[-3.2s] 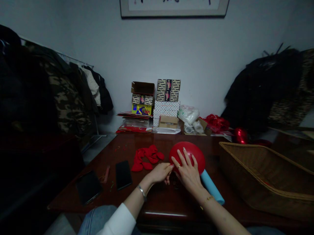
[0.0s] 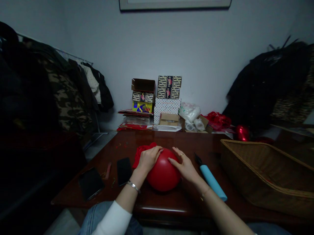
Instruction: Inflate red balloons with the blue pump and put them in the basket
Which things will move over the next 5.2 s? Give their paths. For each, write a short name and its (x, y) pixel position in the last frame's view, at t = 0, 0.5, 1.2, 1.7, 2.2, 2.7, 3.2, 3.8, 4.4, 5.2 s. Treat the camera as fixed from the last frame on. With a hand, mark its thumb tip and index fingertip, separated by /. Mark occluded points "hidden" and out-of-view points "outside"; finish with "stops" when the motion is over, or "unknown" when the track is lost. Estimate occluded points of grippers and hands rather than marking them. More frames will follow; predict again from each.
inflated red balloon: (163, 170) (156, 167) (158, 167) (160, 169) stops
left hand: (161, 151)/(162, 149) (157, 150)/(158, 148) (159, 152)/(160, 150) (162, 155)/(165, 150) (161, 155)/(164, 153) (166, 157)/(167, 156) (164, 153)/(167, 149) (165, 154)/(168, 148) (159, 158)/(167, 154) (158, 150)/(161, 149)
right hand: (172, 160)/(173, 148) (183, 168)/(184, 163) (178, 166)/(178, 161) (170, 154)/(168, 156) (169, 161)/(168, 166) (169, 149)/(169, 142) (162, 160)/(162, 152) (163, 156)/(159, 160) (164, 159)/(163, 166) (162, 159)/(162, 165)

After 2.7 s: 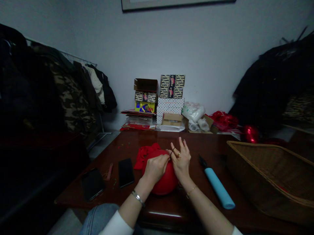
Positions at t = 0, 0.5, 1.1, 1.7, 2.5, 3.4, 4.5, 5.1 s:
dark rubber band: (172, 152) (168, 161) (165, 154) (164, 155) (162, 156) (160, 155) (163, 157) (168, 158)
left hand: (167, 160)/(169, 158) (165, 156)/(168, 151) (166, 156)/(169, 151) (160, 160)/(169, 157) (158, 152)/(162, 151) (155, 155)/(157, 161) (164, 161)/(168, 156) (166, 162)/(173, 159)
right hand: (171, 151)/(171, 144) (163, 162)/(163, 154) (164, 158)/(160, 163) (165, 162)/(164, 168) (163, 161)/(163, 168) (166, 158)/(163, 154) (165, 160)/(160, 155) (172, 161)/(168, 151)

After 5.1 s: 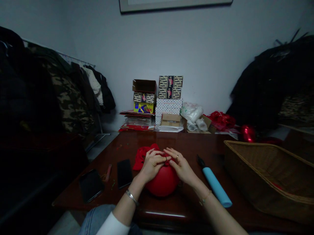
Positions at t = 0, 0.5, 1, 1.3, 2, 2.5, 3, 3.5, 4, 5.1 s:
dark rubber band: (166, 159) (168, 162) (167, 166) (166, 165) (161, 155) hidden hidden hidden (158, 156) (160, 165)
left hand: (164, 163)/(171, 159) (167, 166)/(174, 161) (162, 164)/(168, 164) (162, 158)/(164, 157) (161, 155)/(160, 155) (161, 157)/(162, 153) (161, 159)/(164, 157) (158, 158)/(160, 157) (153, 155)/(155, 156) (164, 166)/(160, 165)
right hand: (170, 161)/(166, 151) (169, 162)/(168, 163) (172, 168)/(174, 171) (171, 172)/(172, 178) (164, 158)/(166, 149) (161, 161)/(160, 161) (161, 159)/(163, 160) (162, 160)/(163, 161) (165, 158)/(164, 158) (164, 159)/(163, 159)

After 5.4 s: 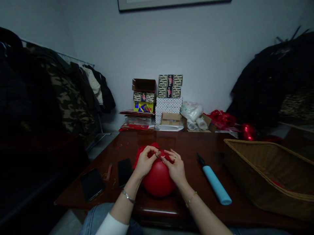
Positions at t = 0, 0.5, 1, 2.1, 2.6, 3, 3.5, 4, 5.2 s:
inflated red balloon: (158, 176) (159, 176) (159, 175) (160, 176) (159, 178) (161, 185) (160, 179) stops
left hand: (160, 153)/(158, 154) (155, 154)/(163, 156) (162, 161)/(162, 152) (159, 161)/(163, 163) (160, 159)/(160, 157) (161, 156)/(159, 155) (161, 155)/(159, 155) (160, 155)/(159, 154) (164, 163)/(165, 160)
right hand: (163, 158)/(162, 156) (164, 158)/(163, 157) (166, 159)/(162, 158) (163, 160)/(161, 159) (165, 160)/(164, 159) (167, 159)/(164, 156) (161, 162)/(160, 160) (164, 160)/(163, 157) (160, 183)/(167, 155)

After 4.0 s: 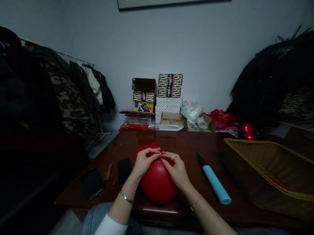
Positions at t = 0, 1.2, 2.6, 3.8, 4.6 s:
inflated red balloon: (159, 180) (159, 181) (186, 152) (245, 142) (260, 149)
left hand: (160, 155)/(159, 154) (163, 163)/(165, 159) (199, 156)/(209, 149) (298, 149)/(303, 145) (309, 159)/outside
right hand: (164, 160)/(162, 156) (160, 183)/(167, 154) (201, 168)/(212, 144) (276, 160)/(308, 138) (293, 169)/outside

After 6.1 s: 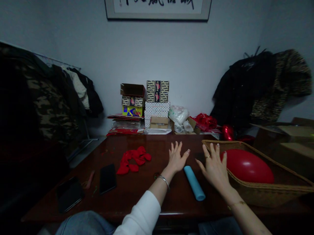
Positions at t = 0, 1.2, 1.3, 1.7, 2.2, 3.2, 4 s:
blue balloon pump: (193, 180) (193, 180) (193, 180) (189, 176) (189, 176) (189, 177) (165, 187)
deflated red balloon: (133, 168) (133, 168) (135, 169) (142, 170) (146, 173) (149, 172) (143, 165)
left hand: (189, 152)/(182, 142) (138, 173)/(137, 165) (137, 171)/(138, 167) (143, 169)/(144, 170) (138, 165)/(142, 160) (145, 167)/(144, 169) (142, 163)/(144, 163)
right hand: (198, 159)/(205, 145) (184, 175)/(186, 163) (185, 177)/(188, 165) (189, 178)/(190, 169) (189, 178)/(190, 169) (190, 180)/(190, 171) (172, 199)/(168, 179)

